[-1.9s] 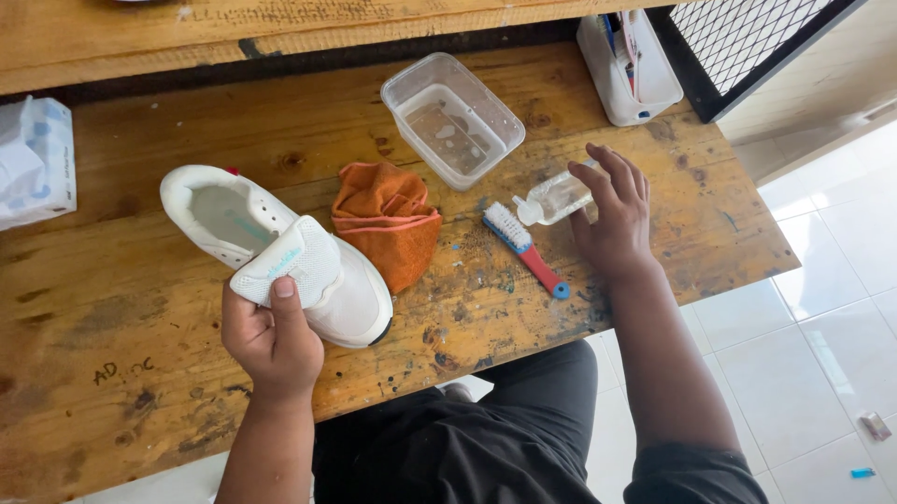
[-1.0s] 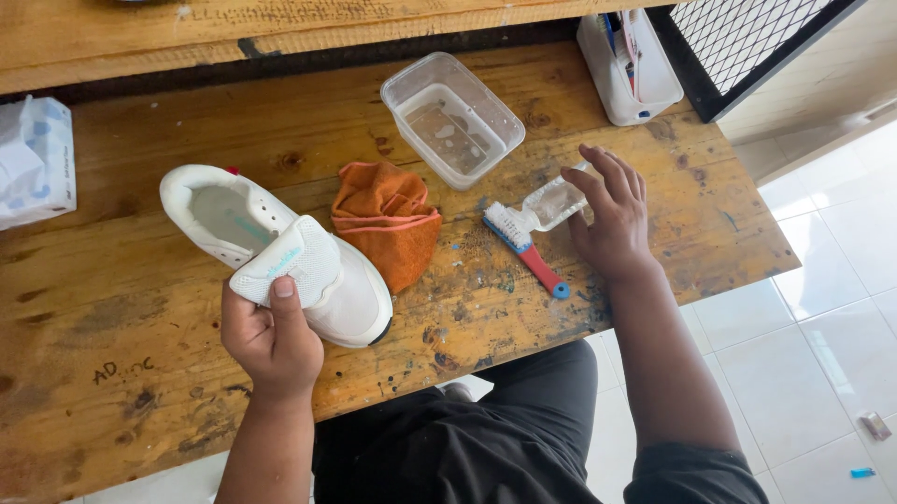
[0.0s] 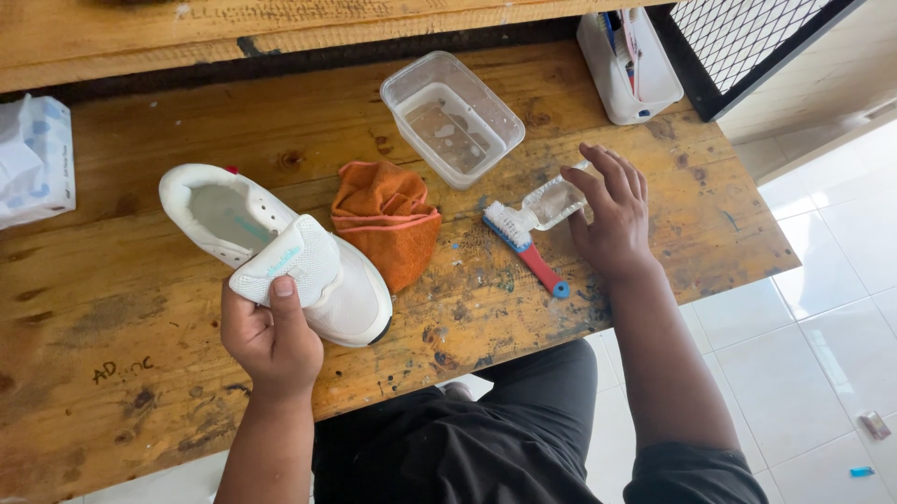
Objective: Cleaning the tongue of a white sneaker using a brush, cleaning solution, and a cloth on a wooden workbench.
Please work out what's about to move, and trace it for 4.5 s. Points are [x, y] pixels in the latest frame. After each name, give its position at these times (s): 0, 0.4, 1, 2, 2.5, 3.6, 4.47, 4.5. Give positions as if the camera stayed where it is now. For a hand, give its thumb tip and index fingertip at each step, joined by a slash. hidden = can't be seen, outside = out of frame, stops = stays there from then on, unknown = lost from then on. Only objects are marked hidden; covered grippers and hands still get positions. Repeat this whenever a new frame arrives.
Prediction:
clear flip-cap bottle: [556, 199] [556, 199] [556, 199] [558, 197] [572, 188] [618, 156] stops
red and blue scrub brush: [526, 249] [526, 249] [526, 249] [526, 249] [526, 249] [526, 249] [504, 133] [498, 133]
left hand: [279, 274]/[285, 271] [280, 275]/[282, 272] [278, 274]/[281, 272] [281, 275]/[284, 272] [282, 276]/[284, 273] [271, 281]/[269, 258] stops
right hand: [576, 202]/[564, 174] [577, 202]/[563, 173] [577, 201]/[564, 173] [576, 203]/[565, 172] [575, 200]/[584, 160] [565, 249]/[583, 223] [525, 154]/[504, 132] [519, 152]/[496, 128]

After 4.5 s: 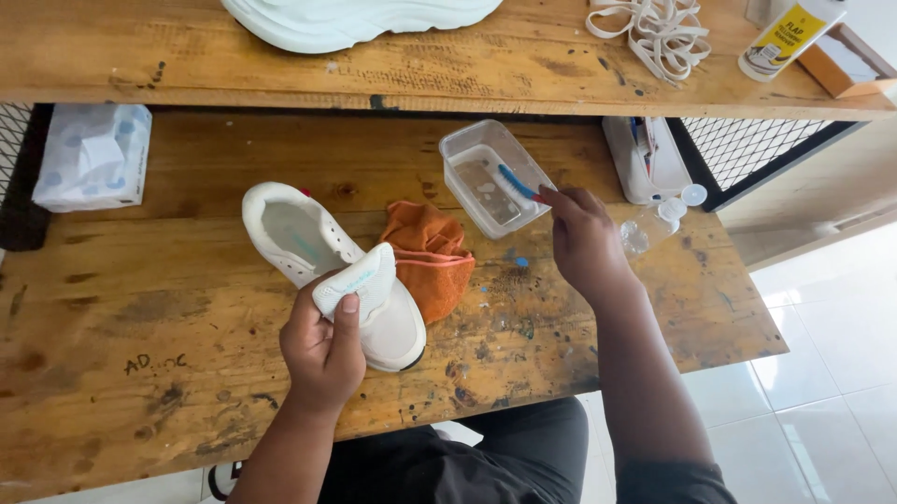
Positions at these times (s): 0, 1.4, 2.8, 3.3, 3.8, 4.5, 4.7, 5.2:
white laceless sneaker: [338, 277] [338, 278] [325, 269] [325, 263] [335, 270] stops
red and blue scrub brush: [540, 197] [519, 193] [412, 249] [422, 270] [455, 245] [452, 250] [419, 288] [448, 253]
left hand: [345, 300]/[345, 274] [346, 303]/[348, 277] [363, 260]/[383, 241] [385, 297]/[416, 226] [392, 288]/[410, 234] [397, 301]/[411, 239] [390, 323]/[421, 231] [398, 302]/[419, 239]
right hand: [559, 216]/[541, 193] [534, 202]/[515, 190] [429, 256]/[414, 240] [418, 256]/[435, 257] [462, 220]/[474, 234] [464, 222]/[472, 236] [425, 257]/[438, 263] [458, 223]/[468, 238]

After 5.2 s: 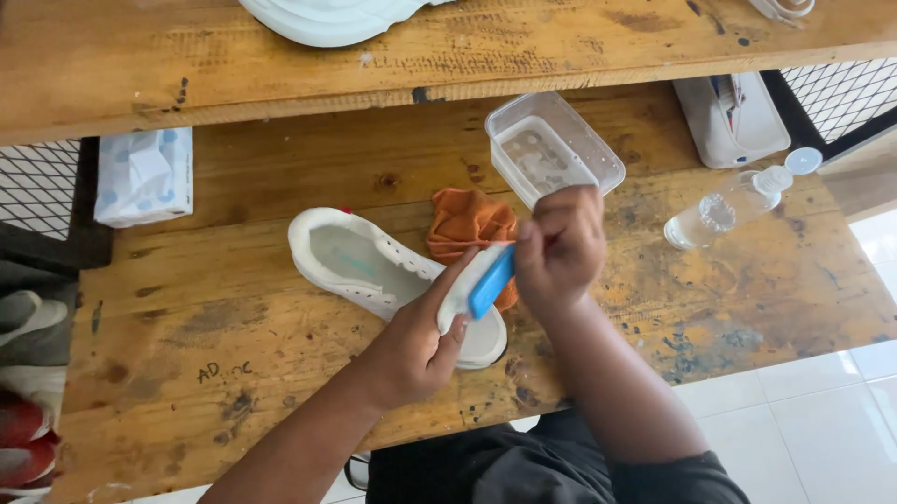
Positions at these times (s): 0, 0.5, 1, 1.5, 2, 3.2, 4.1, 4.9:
red and blue scrub brush: [512, 258] [471, 314] [529, 242] [460, 327] [518, 252] [489, 300] [497, 291] [518, 258]
left hand: [461, 319]/[479, 246] [461, 332]/[472, 252] [470, 316]/[485, 247] [460, 330]/[482, 248] [458, 322]/[472, 251] [450, 349]/[479, 257] [456, 340]/[485, 259] [461, 329]/[472, 252]
right hand: [526, 230]/[534, 242] [475, 283]/[493, 293] [539, 205]/[557, 233] [459, 285]/[482, 307] [532, 222]/[543, 243] [504, 254]/[520, 276] [513, 249]/[528, 273] [537, 228]/[551, 252]

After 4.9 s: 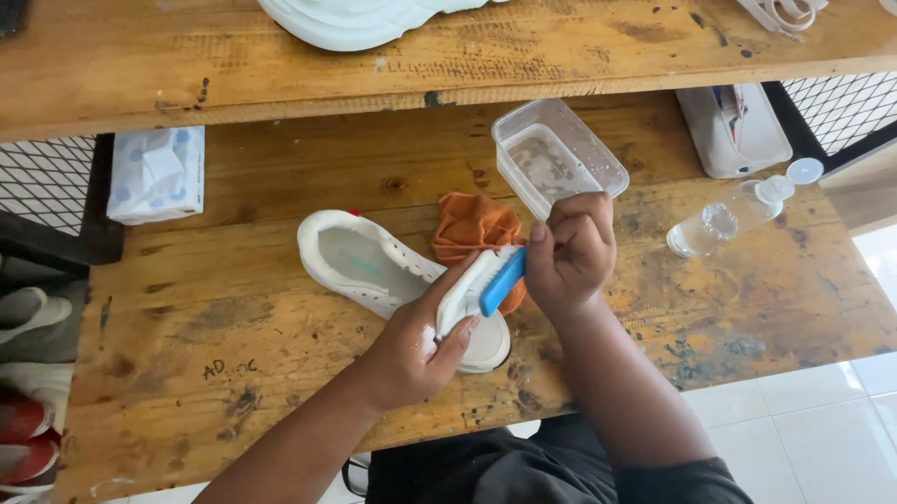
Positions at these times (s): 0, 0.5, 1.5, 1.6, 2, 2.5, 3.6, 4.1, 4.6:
red and blue scrub brush: [523, 259] [455, 326] [510, 276] [456, 333] [467, 320] [528, 258] [539, 248] [448, 332] [518, 266]
right hand: [542, 229]/[555, 253] [459, 299]/[483, 309] [528, 248]/[542, 268] [460, 307]/[485, 319] [472, 293]/[498, 306] [550, 222]/[560, 248] [563, 212]/[571, 242] [451, 307]/[476, 316] [533, 236]/[553, 258]

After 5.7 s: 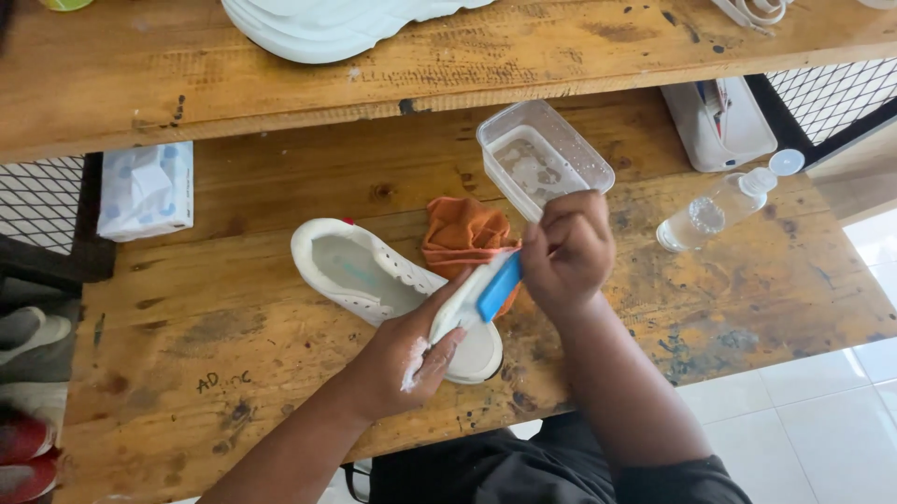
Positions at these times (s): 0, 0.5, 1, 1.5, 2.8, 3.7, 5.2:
red and blue scrub brush: [519, 262] [472, 317] [487, 298] [516, 263] [490, 293] [501, 272] [486, 294]
left hand: [460, 335]/[469, 268] [455, 374]/[473, 278] [452, 354]/[450, 272] [472, 342]/[464, 276] [454, 352]/[448, 282] [467, 343]/[453, 272] [456, 350]/[458, 272]
right hand: [533, 220]/[545, 249] [482, 271]/[499, 291] [500, 252]/[516, 274] [535, 215]/[545, 244] [501, 249]/[518, 272] [519, 227]/[533, 257] [507, 248]/[516, 277]

